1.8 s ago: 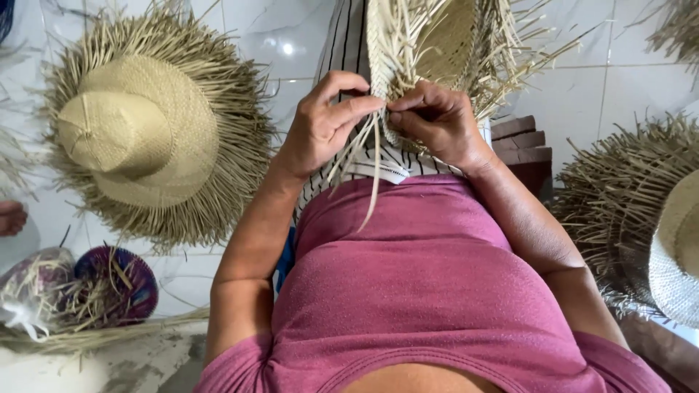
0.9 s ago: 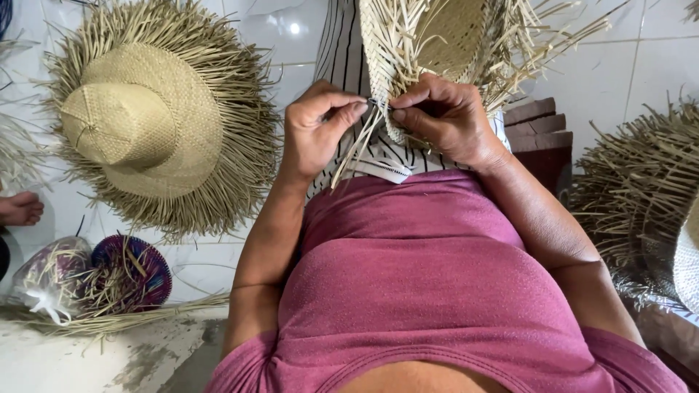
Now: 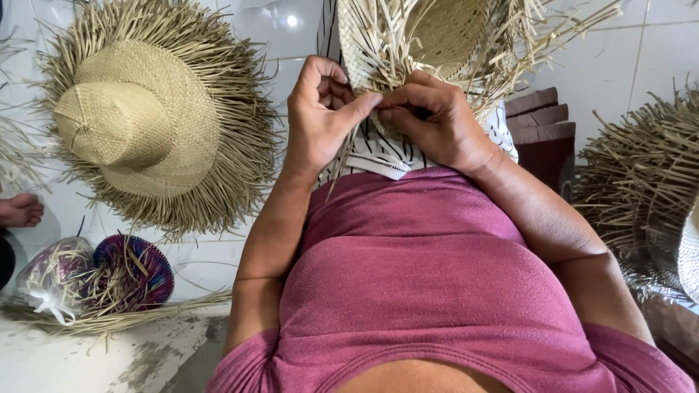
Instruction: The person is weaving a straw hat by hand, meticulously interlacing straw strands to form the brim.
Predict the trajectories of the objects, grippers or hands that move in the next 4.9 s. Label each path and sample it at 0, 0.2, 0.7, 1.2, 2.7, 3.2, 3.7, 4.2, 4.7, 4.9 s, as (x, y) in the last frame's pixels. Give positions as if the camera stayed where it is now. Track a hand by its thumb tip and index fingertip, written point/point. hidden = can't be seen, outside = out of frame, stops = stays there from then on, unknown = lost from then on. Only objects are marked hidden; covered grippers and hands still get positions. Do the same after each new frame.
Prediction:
unfinished straw hat: (433, 44) (432, 43) (429, 49) (421, 61) (421, 65) (419, 69) stops
left hand: (376, 102)/(345, 83) (329, 101)/(315, 75) (373, 106)/(377, 120) (361, 114)/(361, 107) (363, 107)/(360, 97) (361, 115)/(355, 109) (366, 121)/(362, 101) (363, 120)/(359, 103) (360, 108)/(362, 109) (358, 108)/(362, 101)
right hand: (384, 118)/(379, 109) (397, 119)/(378, 101) (427, 124)/(388, 109) (473, 148)/(454, 132) (396, 120)/(383, 110) (398, 123)/(392, 117) (394, 121)/(386, 113) (393, 120)/(381, 111) (402, 120)/(387, 115) (389, 122)/(390, 120)

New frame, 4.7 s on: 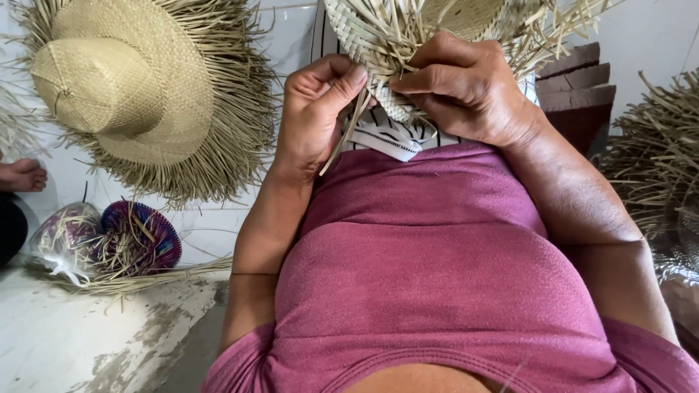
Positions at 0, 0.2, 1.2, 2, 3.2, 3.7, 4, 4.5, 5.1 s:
unfinished straw hat: (430, 28) (434, 30) (440, 27) (443, 25) (444, 23) (440, 27) stops
small metal weaving needle: hidden hidden (374, 73) (373, 70) (377, 78) (374, 79) (373, 80) (372, 81) (377, 89)
left hand: (363, 78)/(365, 80) (361, 77)/(366, 69) (351, 65)/(350, 56) (360, 81)/(357, 80) (340, 78)/(357, 78) (358, 85)/(370, 87) (349, 150)/(361, 161) (360, 96)/(357, 97) (378, 104)/(350, 74)
right hand: (413, 91)/(395, 86) (397, 95)/(399, 92) (392, 86)/(398, 84) (387, 85)/(396, 83) (393, 92)/(400, 86) (389, 95)/(396, 87) (389, 94)/(398, 88) (390, 94)/(397, 86) (394, 103)/(402, 97)

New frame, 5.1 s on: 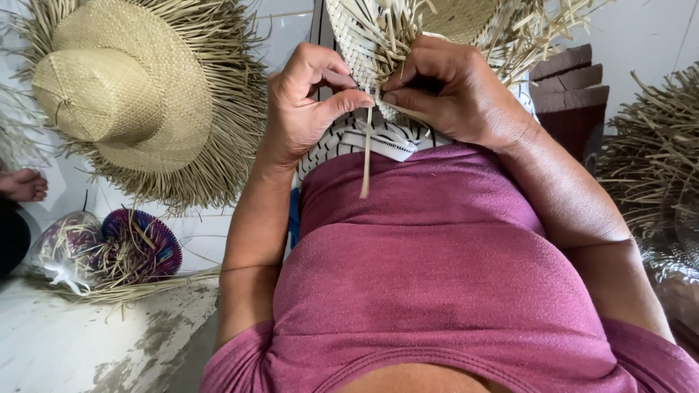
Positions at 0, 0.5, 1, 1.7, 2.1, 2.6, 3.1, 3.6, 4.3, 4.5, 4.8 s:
left hand: (373, 104)/(344, 75) (360, 97)/(332, 58) (319, 83)/(294, 52) (342, 80)/(343, 72) (351, 87)/(342, 69) (353, 92)/(342, 63) (355, 78)/(354, 70) (354, 88)/(353, 76) (360, 93)/(359, 69) (367, 92)/(364, 65) (365, 96)/(366, 79)
right hand: (389, 103)/(396, 97) (391, 101)/(397, 96) (420, 103)/(387, 89) (471, 100)/(442, 87) (450, 90)/(439, 78) (400, 94)/(388, 78) (395, 94)/(381, 82) (391, 99)/(388, 91) (395, 95)/(390, 87) (397, 95)/(391, 83) (409, 90)/(391, 82)

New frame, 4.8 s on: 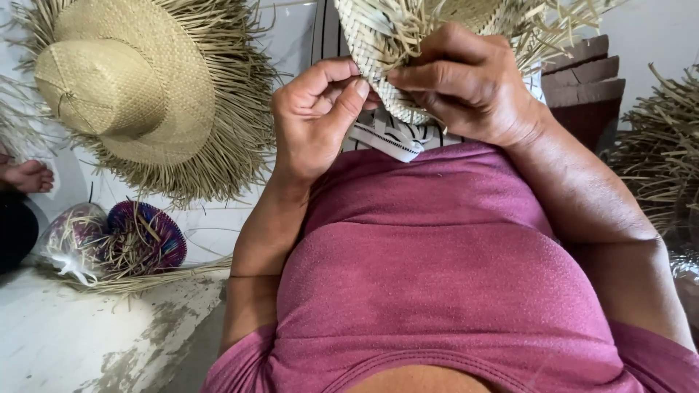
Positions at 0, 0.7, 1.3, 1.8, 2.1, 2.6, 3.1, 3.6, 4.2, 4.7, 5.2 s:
unfinished straw hat: (435, 26) (449, 20) (443, 21) (441, 21) (445, 21) (442, 22) (442, 23) (441, 24) (435, 28) (440, 23) (441, 11)
small metal weaving needle: hidden (382, 66) (378, 72) (376, 76) (380, 75) (383, 81) (382, 80) (381, 81) hidden hidden hidden
left hand: (367, 92)/(368, 74) (346, 72)/(337, 45) (350, 79)/(353, 79) (363, 94)/(370, 100) (353, 126)/(351, 125) (373, 101)/(369, 93) (370, 88)/(367, 82) (367, 89)/(361, 81) (344, 105)/(365, 114) (377, 69)/(374, 66) (376, 62)/(368, 39)
right hand: (412, 85)/(394, 78) (410, 85)/(412, 73) (401, 88)/(405, 82) (398, 91)/(404, 85) (403, 90)/(409, 84) (401, 97)/(411, 88) (399, 94)/(409, 87) (399, 95)/(409, 88) (425, 102)/(396, 88) (487, 99)/(465, 82) (592, 52)/(602, 43)

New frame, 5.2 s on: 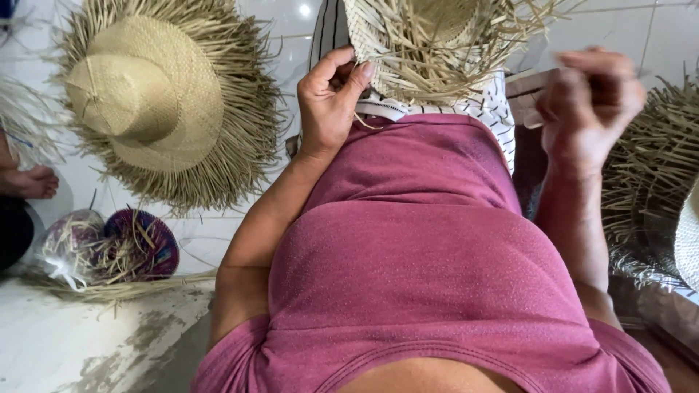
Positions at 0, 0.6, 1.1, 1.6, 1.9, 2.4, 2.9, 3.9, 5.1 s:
unfinished straw hat: (430, 31) (429, 34) (423, 39) (424, 34) (425, 29) (423, 32) (417, 34) stops
left hand: (371, 73)/(365, 53) (374, 79)/(376, 67) (369, 76)/(366, 63) (354, 47)/(361, 65) (362, 64)/(358, 47) (366, 65)/(361, 52) (362, 62)/(360, 54) (363, 63)/(356, 41) (364, 71)/(359, 62)
right hand: (563, 72)/(571, 63) (413, 77)/(411, 67) (449, 47)/(447, 26) (410, 91)/(395, 76) (398, 82)/(393, 66) (393, 81)/(384, 71) (393, 80)/(387, 70) (392, 85)/(383, 73) (391, 80)/(390, 75)

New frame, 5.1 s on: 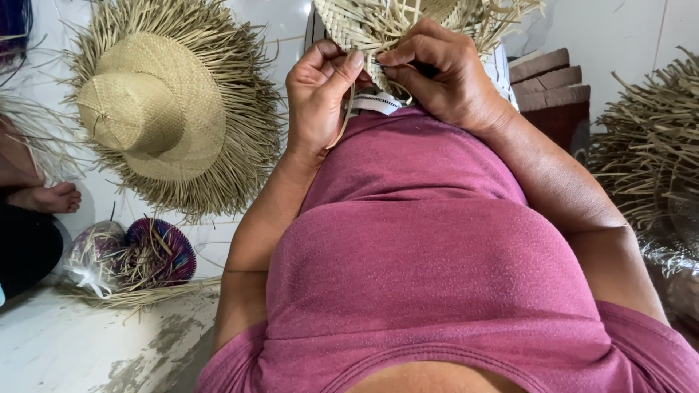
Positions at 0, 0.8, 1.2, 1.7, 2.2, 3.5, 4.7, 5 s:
unfinished straw hat: (408, 22) (418, 19) (416, 17) (411, 16) (407, 18) (423, 16) (426, 17) (416, 15)
left hand: (357, 64)/(351, 55) (355, 60)/(355, 53) (355, 58)/(359, 53) (350, 54)/(354, 55) (352, 51)/(355, 54) (318, 45)/(306, 16) (362, 80)/(363, 68) (384, 70)/(357, 80)
right hand: (386, 72)/(384, 67) (387, 73)/(380, 66) (390, 77)/(380, 67) (383, 71)/(377, 63) (385, 65)/(383, 54) (395, 77)/(392, 61) (401, 85)/(396, 66) (396, 86)/(388, 68)

